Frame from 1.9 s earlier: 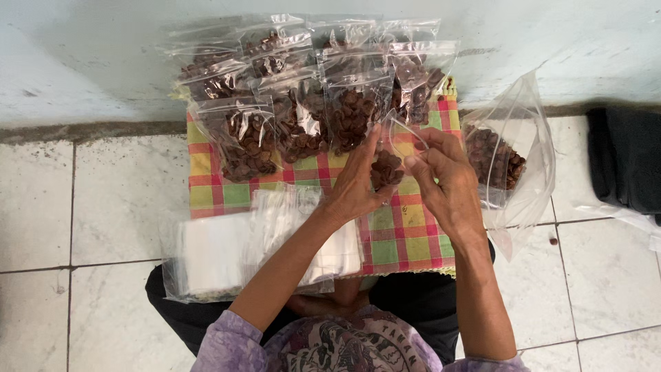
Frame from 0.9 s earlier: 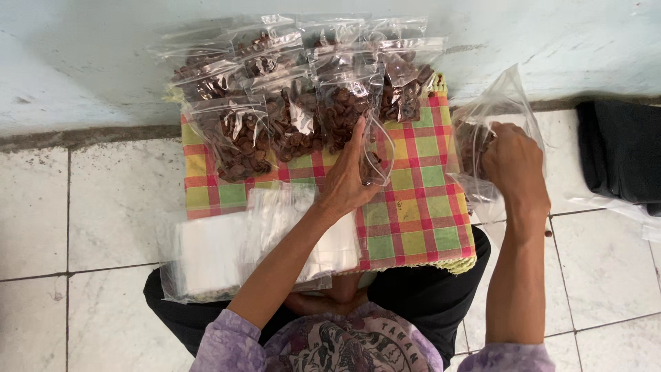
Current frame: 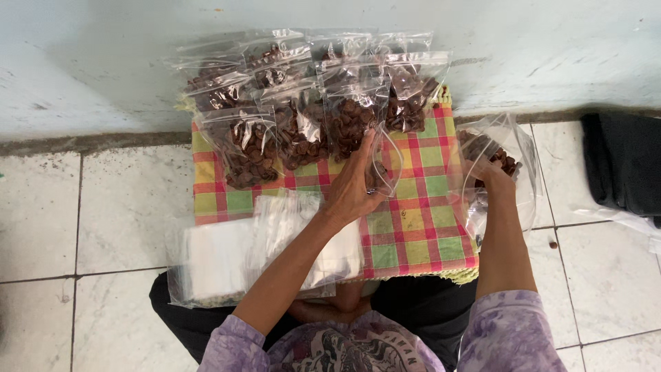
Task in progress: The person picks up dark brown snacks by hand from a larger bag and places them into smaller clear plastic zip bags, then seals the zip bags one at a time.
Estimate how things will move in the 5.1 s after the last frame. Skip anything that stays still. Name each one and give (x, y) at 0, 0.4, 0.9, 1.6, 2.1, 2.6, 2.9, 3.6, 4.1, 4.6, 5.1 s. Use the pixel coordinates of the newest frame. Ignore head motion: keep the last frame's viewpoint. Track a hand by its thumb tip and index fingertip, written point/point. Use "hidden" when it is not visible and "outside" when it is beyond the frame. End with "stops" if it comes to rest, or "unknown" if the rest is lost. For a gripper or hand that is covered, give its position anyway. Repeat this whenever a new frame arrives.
handful of dark brown snacks: hidden hidden hidden hidden hidden (492, 157) (496, 159) (498, 167) (509, 173) (533, 170) (438, 187)
left hand: (393, 188)/(372, 126) (401, 193)/(367, 126) (397, 194)/(380, 155) (398, 193)/(380, 155) (395, 192)/(380, 154) (396, 192)/(380, 154) (399, 194)/(380, 158) (399, 195)/(377, 153) (403, 192)/(371, 134) (393, 183)/(375, 155) (388, 178)/(369, 148)
right hand: (463, 164)/(478, 150) (458, 156)/(470, 139) (470, 161)/(477, 164) (458, 144)/(466, 136) (479, 141)/(477, 141) (506, 138)/(500, 139) (514, 144)/(506, 143) (512, 148)/(510, 145) (527, 144)/(521, 138) (550, 137)/(552, 131) (440, 157)/(430, 150)

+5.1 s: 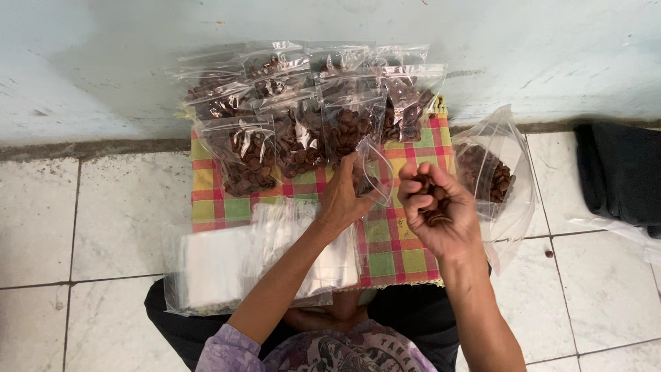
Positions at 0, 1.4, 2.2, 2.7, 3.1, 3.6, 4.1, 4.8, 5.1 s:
small clear zip bag of snacks: (369, 177) (380, 184) stops
handful of dark brown snacks: (433, 200) (431, 154) (426, 154) (422, 156) (419, 158) (416, 170) (427, 174) hidden hidden
left hand: (384, 190)/(365, 160) (394, 207)/(377, 155) (391, 203)/(373, 154) stops
right hand: (434, 171)/(424, 164) (443, 125)/(432, 121) (433, 131)/(435, 124) (427, 139)/(426, 132) (420, 144)/(422, 136) (423, 144)/(423, 136) (426, 144)/(422, 136) (427, 145)/(422, 129) (428, 145)/(420, 129)

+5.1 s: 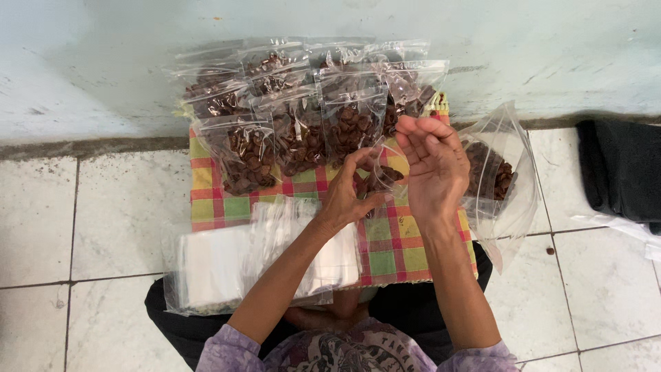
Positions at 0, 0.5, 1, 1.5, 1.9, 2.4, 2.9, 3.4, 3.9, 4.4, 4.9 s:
handful of dark brown snacks: hidden hidden hidden hidden hidden (483, 160) (486, 161) (487, 160) (493, 165) (497, 182) (504, 178)
left hand: (394, 197)/(374, 148) (388, 195)/(370, 151) (393, 199)/(372, 151) (392, 200)/(372, 150) (391, 199)/(371, 151) (392, 197)/(372, 149) (392, 196)/(373, 147) (392, 197)/(373, 149) (393, 197)/(374, 146) (383, 191)/(358, 145) (387, 195)/(367, 146)
right hand: (429, 140)/(422, 125) (529, 173)/(523, 163) (476, 148)/(477, 135) (443, 160)/(461, 148) (441, 166)/(460, 150) (488, 143)/(484, 147) (507, 148)/(499, 149) (508, 149)/(501, 143) (511, 153)/(506, 146) (519, 159)/(508, 152) (523, 154)/(517, 145)

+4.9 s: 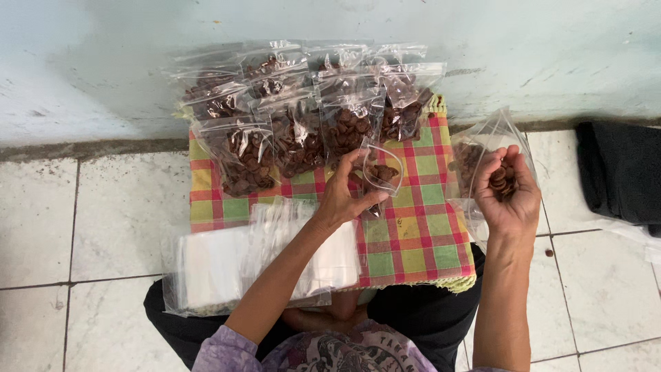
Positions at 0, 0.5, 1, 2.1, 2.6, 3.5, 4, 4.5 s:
small clear zip bag of snacks: (376, 179) (379, 181) (380, 181) (380, 181) (381, 180) (376, 176) (379, 172) (398, 165)
handful of dark brown snacks: (502, 180) (488, 159) (428, 153) (425, 163) (417, 166) hidden hidden hidden
left hand: (385, 196)/(366, 148) (388, 200)/(369, 151) (390, 204)/(372, 156) (390, 204)/(373, 154) (391, 202)/(374, 154) (387, 195)/(365, 149) (380, 192)/(363, 147) (360, 170)/(365, 168)
right hand: (520, 156)/(514, 148) (508, 128)/(499, 120) (448, 130)/(437, 122) (437, 148)/(431, 139) (430, 149)/(424, 140) (401, 164)/(389, 149) (395, 179)/(395, 176) (430, 167)/(433, 168)

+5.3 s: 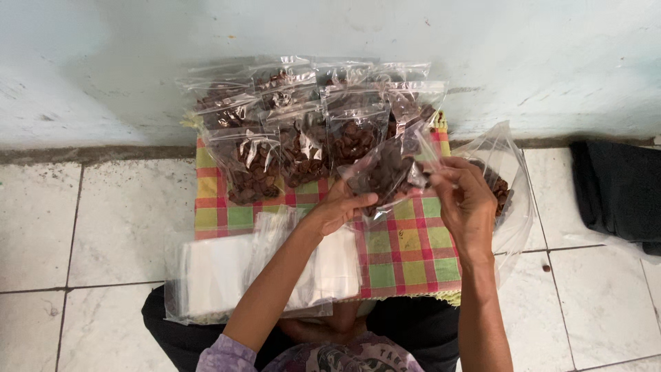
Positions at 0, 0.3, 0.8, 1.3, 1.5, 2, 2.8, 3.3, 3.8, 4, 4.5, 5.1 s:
small clear zip bag of snacks: (390, 173) (401, 175) (378, 176) (367, 184) (367, 185) (382, 170) (377, 184) (363, 186) (372, 177) (373, 176) (371, 180) (377, 184)
left hand: (381, 198)/(374, 162) (371, 188)/(376, 173) (373, 190)/(372, 171) (377, 192)/(373, 173) (365, 185)/(370, 168) (365, 180)/(368, 169) (368, 182)/(367, 171) (360, 180)/(356, 160) (373, 184)/(370, 173) (382, 184)/(376, 174) (371, 186)/(368, 176) (381, 191)/(376, 170)
right hand: (431, 172)/(436, 174) (423, 185)/(432, 172) (409, 187)/(440, 139) (380, 207)/(383, 181) (382, 204)/(384, 186) (391, 202)/(403, 173) (385, 200)/(383, 198) (376, 214)/(370, 193) (400, 206)/(399, 190) (368, 210)/(365, 206) (365, 211)/(362, 210) (406, 197)/(400, 192)

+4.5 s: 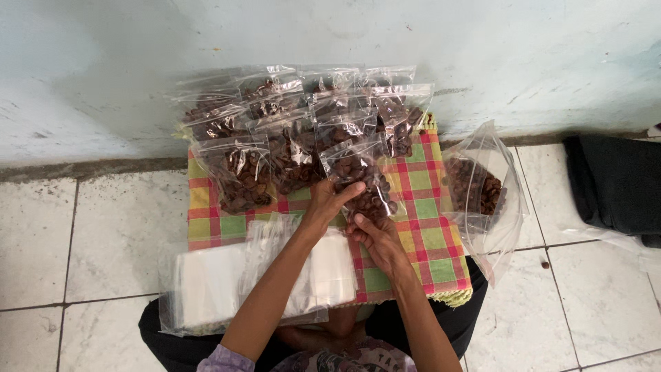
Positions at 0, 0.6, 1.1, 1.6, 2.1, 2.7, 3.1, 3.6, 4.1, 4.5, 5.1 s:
small clear zip bag of snacks: (362, 185) (367, 189) (378, 195) (374, 201) (377, 208) (384, 211) (383, 211) (387, 212) (389, 214) (384, 214) (382, 215)
left hand: (361, 190)/(359, 180) (370, 195)/(366, 174) (373, 201)/(373, 181) (375, 201)/(377, 183) (376, 202)/(376, 191) (376, 205)/(379, 174) (377, 194)/(374, 191) (389, 199)/(387, 197) (389, 195)/(388, 197) (382, 196)/(380, 194) (381, 194)/(376, 195)
right hand: (358, 215)/(354, 215) (397, 201)/(391, 195) (406, 192)/(404, 177) (398, 188)/(395, 181) (392, 204)/(392, 194) (398, 204)/(399, 194) (400, 201)/(403, 189) (396, 200)/(398, 192) (396, 196)/(395, 195) (386, 199)/(388, 189) (384, 193)/(385, 192)

